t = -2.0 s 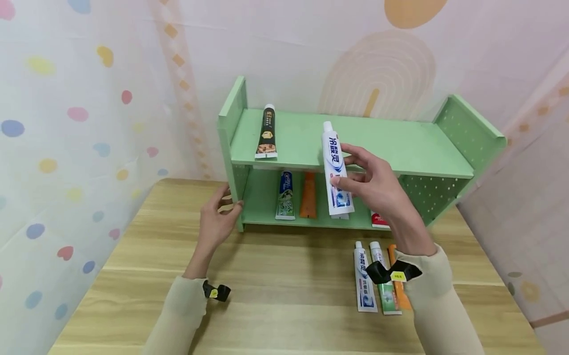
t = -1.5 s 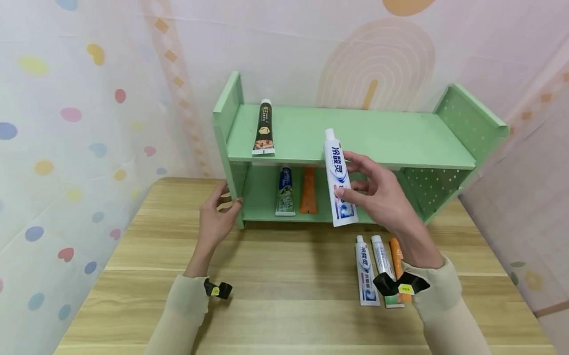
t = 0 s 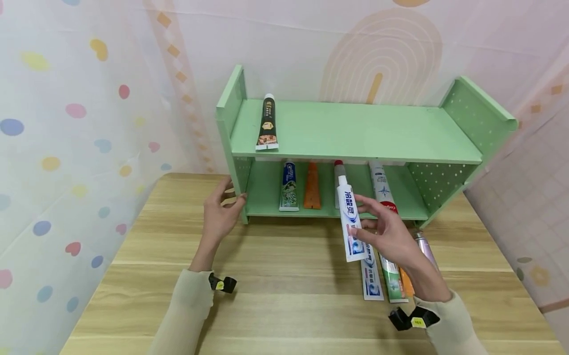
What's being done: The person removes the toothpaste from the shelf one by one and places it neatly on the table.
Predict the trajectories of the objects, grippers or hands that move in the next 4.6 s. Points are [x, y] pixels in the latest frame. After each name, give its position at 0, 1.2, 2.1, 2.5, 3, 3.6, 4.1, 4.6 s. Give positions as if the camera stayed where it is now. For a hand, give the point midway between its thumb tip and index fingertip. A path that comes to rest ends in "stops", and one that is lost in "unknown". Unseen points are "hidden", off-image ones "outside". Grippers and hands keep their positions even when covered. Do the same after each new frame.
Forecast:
white and blue toothpaste tube: [350, 220] [346, 250] [344, 264] [346, 266] [348, 266] stops
right hand: [336, 213] [333, 241] [330, 255] [332, 257] [334, 261] [335, 253] [331, 237] [332, 224]

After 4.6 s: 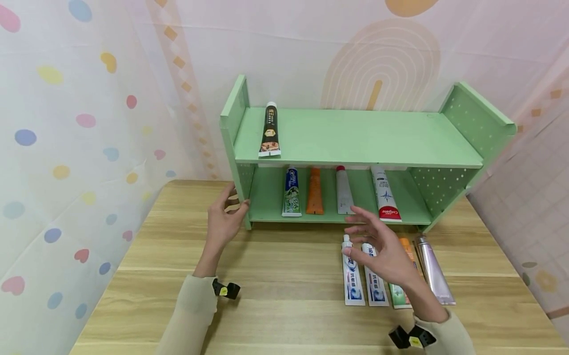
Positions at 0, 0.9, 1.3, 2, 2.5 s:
right hand: [334, 228] [331, 200] [328, 182] [317, 149] [304, 133]

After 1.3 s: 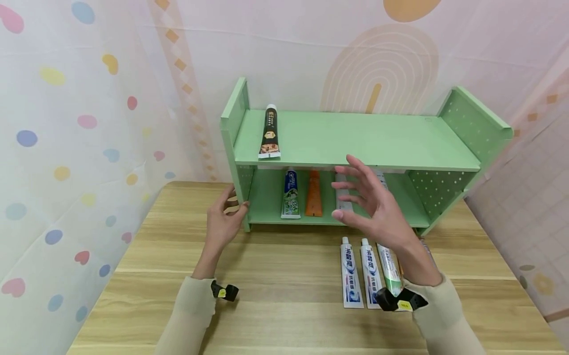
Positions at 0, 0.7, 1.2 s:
right hand: [328, 184] [317, 151] [303, 135]

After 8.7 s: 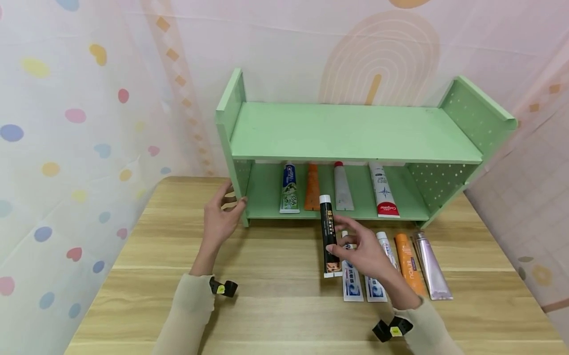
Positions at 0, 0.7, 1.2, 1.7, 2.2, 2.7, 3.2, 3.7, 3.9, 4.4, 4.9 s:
black toothpaste tube: [330, 237] [329, 254] [329, 263] [328, 267] stops
right hand: [316, 231] [316, 246] [314, 255] [313, 260] [317, 262] [320, 250] [333, 231] [352, 210] [358, 204] [368, 190] [374, 186]

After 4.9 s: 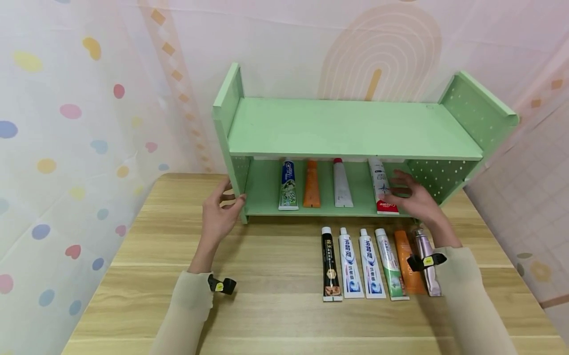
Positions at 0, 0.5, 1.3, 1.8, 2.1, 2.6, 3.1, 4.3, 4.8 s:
white and red Colgate tube: [382, 187] [382, 187] [382, 192] [385, 195] [384, 198] [386, 203] [383, 209] [357, 221] [342, 229]
right hand: [373, 183] [370, 186] [367, 190] [372, 193] [371, 197] [373, 202] [372, 209] [346, 221] [331, 229]

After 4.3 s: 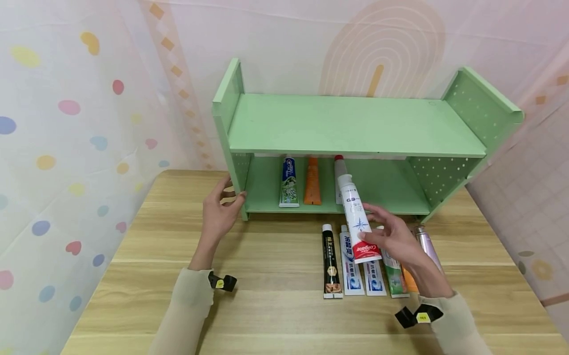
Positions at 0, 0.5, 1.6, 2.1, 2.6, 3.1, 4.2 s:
white and red Colgate tube: [358, 219] [343, 227] [313, 255] [307, 260] [304, 263] [305, 263] [308, 263]
right hand: [347, 219] [332, 227] [303, 252] [296, 257] [292, 260] [295, 262] [298, 249]

